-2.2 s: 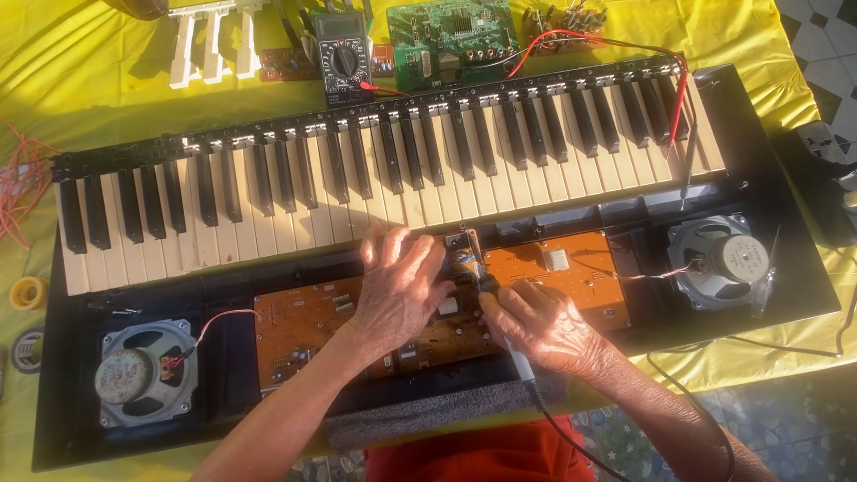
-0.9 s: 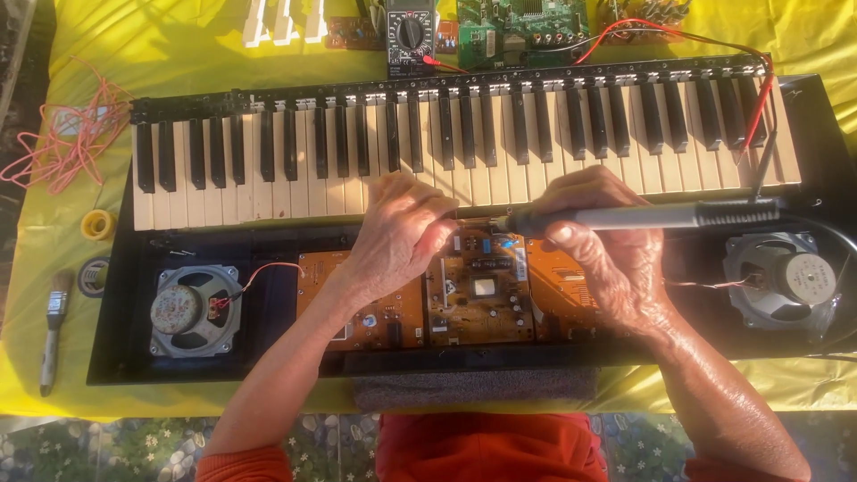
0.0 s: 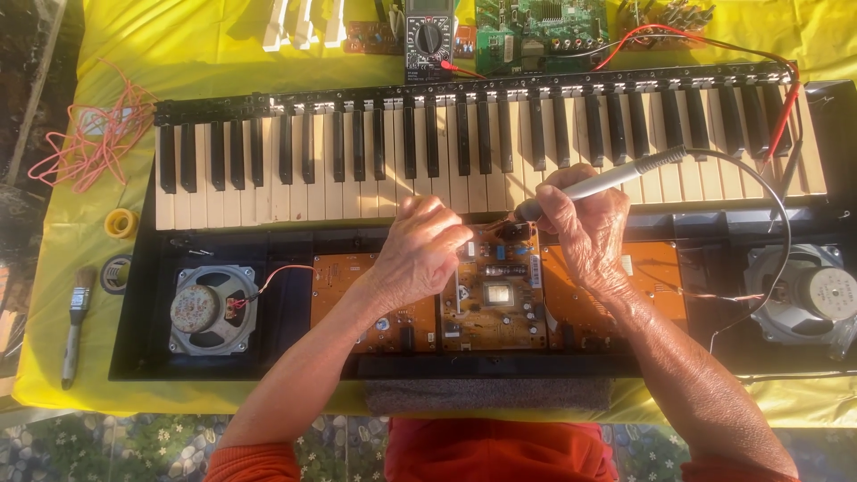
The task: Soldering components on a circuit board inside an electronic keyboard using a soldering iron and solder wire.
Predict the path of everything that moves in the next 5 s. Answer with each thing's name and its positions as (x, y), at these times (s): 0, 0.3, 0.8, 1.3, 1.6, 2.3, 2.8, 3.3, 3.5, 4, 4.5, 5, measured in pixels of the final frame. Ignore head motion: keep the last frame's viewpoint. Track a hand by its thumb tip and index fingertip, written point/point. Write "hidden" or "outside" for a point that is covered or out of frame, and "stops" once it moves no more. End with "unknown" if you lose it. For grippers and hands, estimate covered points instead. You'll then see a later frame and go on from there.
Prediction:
grey soldering iron: (584, 189) (581, 175) (588, 168) (569, 178) (573, 180) (604, 173) (595, 180) (586, 193) (579, 198) (614, 197) (591, 199) (620, 191)
left hand: (444, 241)/(462, 241) (437, 239)/(454, 241) (433, 240)/(450, 243) (445, 236)/(450, 246) (446, 237)/(449, 248) (452, 237)/(449, 246) (450, 239)/(467, 249) (458, 241)/(471, 250) (462, 243)/(470, 251) (460, 244)/(469, 249) (454, 243)/(466, 252) (448, 244)/(463, 250)
right hand: (537, 181)/(538, 188) (531, 169)/(531, 182) (541, 163)/(541, 173) (517, 183)/(519, 190) (532, 177)/(531, 188) (558, 173)/(557, 182) (547, 180)/(545, 190) (540, 191)/(540, 200) (531, 198)/(536, 205) (563, 190)/(561, 203) (554, 196)/(553, 208) (588, 181)/(584, 200)

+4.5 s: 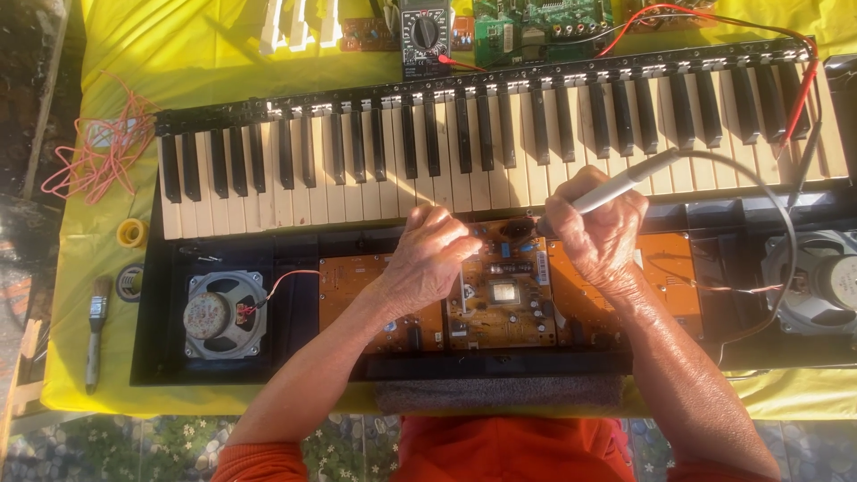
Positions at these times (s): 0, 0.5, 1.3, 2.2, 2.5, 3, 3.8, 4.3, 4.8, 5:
grey soldering iron: (600, 194) (630, 185) (622, 190) (629, 191) (626, 191) (630, 192) (628, 191) (629, 191) (618, 192) (617, 188)
right hand: (560, 192)/(560, 203) (596, 176)/(593, 195) (581, 186)/(581, 198) (586, 186)/(584, 201) (583, 186)/(581, 198) (584, 189)/(583, 201) (587, 189)/(585, 204) (583, 190)/(582, 204) (572, 188)/(571, 203) (567, 187)/(564, 199)

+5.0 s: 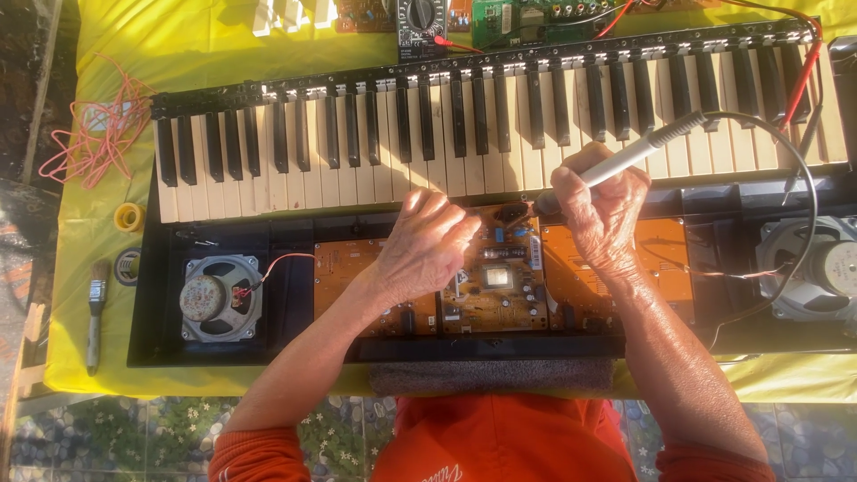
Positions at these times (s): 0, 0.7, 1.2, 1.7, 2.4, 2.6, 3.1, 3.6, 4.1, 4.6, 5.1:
grey soldering iron: (603, 170) (597, 160) (564, 162) (581, 183) (583, 186) (584, 189) (572, 191) (568, 196) stops
left hand: (455, 243)/(475, 225) (469, 312)/(455, 221) (469, 308)/(448, 222) (466, 313)/(437, 235) (467, 316)/(438, 239) (466, 315)/(440, 237) (468, 314)/(441, 237) (468, 314)/(444, 234) (468, 315)/(445, 235) (479, 311)/(457, 226) (472, 309)/(469, 222)
right hand: (552, 169)/(551, 182) (547, 156)/(549, 164) (532, 163)/(533, 167) (549, 178)/(548, 182) (540, 183)/(544, 184) (537, 183)/(542, 189) (525, 186)/(530, 196) (523, 190)/(530, 205) (525, 190)/(531, 206) (532, 189)/(536, 205) (532, 193)/(531, 207)

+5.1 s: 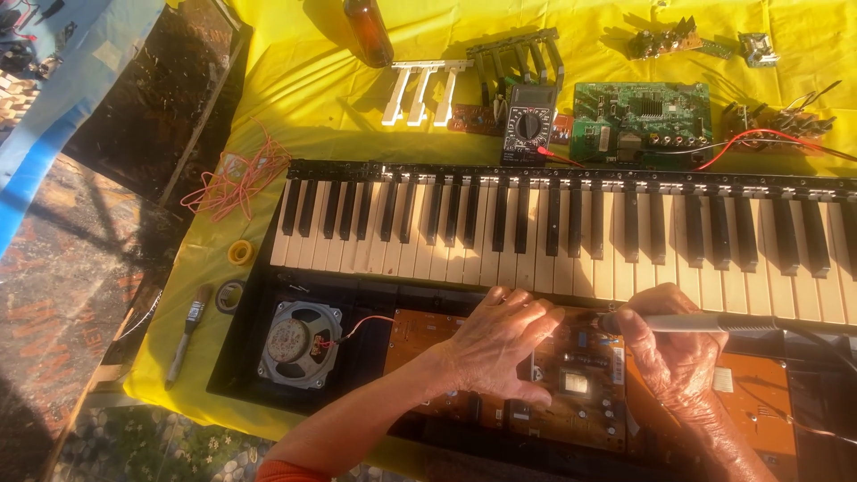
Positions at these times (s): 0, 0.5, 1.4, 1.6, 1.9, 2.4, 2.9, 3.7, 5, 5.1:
grey soldering iron: (672, 323) (678, 326) (688, 325) (685, 322) (688, 323) (688, 324) (693, 322) (701, 324) (687, 325) (689, 325)
right hand: (631, 308)/(627, 321) (629, 309)/(629, 321) (637, 308)/(638, 325) (635, 305)/(635, 323) (638, 305)/(640, 322) (639, 307)/(640, 322) (645, 305)/(645, 323) (659, 305)/(652, 320) (656, 307)/(648, 314) (655, 306)/(647, 311)

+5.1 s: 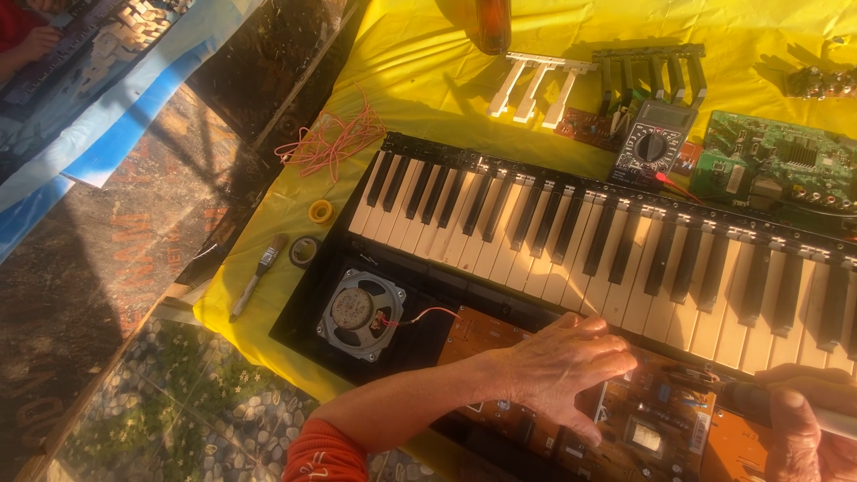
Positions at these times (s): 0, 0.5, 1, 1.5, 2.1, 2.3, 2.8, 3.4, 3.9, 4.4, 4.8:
grey soldering iron: (825, 420) outside (838, 419) (821, 422) (826, 428) (825, 423) outside (850, 440) (834, 427) outside (762, 429)
left hand: (594, 448)/(628, 367) (599, 443)/(634, 364) (607, 448)/(635, 367) (611, 450)/(633, 368) (607, 449)/(633, 369) stops
right hand: (786, 388)/(766, 388) (822, 396)/(801, 401) (768, 376)/(765, 389) (754, 380)/(749, 393) (750, 383)/(750, 397) (765, 384)/(758, 392) (785, 391)/(780, 400) (792, 396)/(789, 402) (797, 390)/(785, 408) (789, 423)/(766, 418) (705, 396)/(703, 397)

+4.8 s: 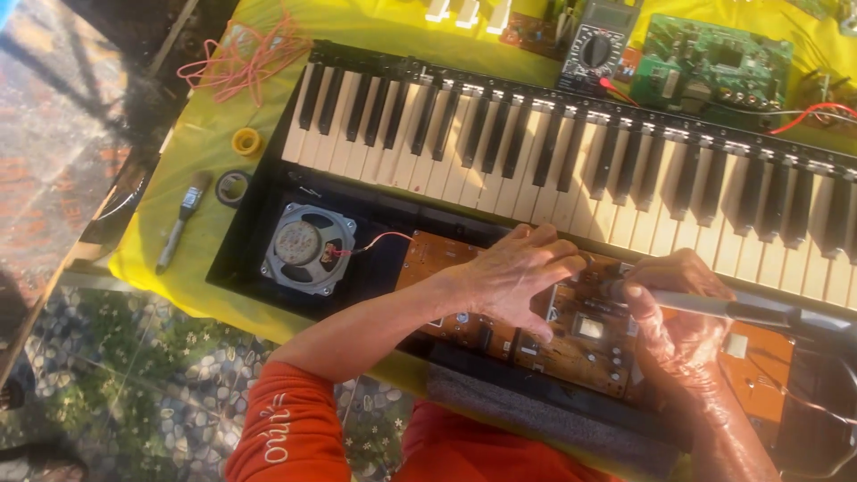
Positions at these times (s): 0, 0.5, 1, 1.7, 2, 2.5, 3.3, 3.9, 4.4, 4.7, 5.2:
grey soldering iron: (690, 303) (692, 295) (688, 319) (687, 310) (709, 314) (673, 309) (749, 401) (674, 380) (654, 416) stops
left hand: (548, 345)/(584, 269) (543, 344)/(584, 264) (548, 341)/(595, 256) (551, 342)/(593, 259) (550, 340)/(591, 265) (549, 341)/(586, 270) (558, 392)/(545, 332) (562, 409)/(549, 333) stops
right hand: (645, 279)/(640, 283) (641, 280)/(645, 277) (626, 291)/(635, 291) (634, 284)/(640, 287) (661, 290)/(661, 293) (615, 288)/(627, 292) (719, 402)/(723, 375) (623, 361)/(622, 346) (602, 363)/(613, 364) (617, 365)/(618, 369) (605, 362)/(612, 368)

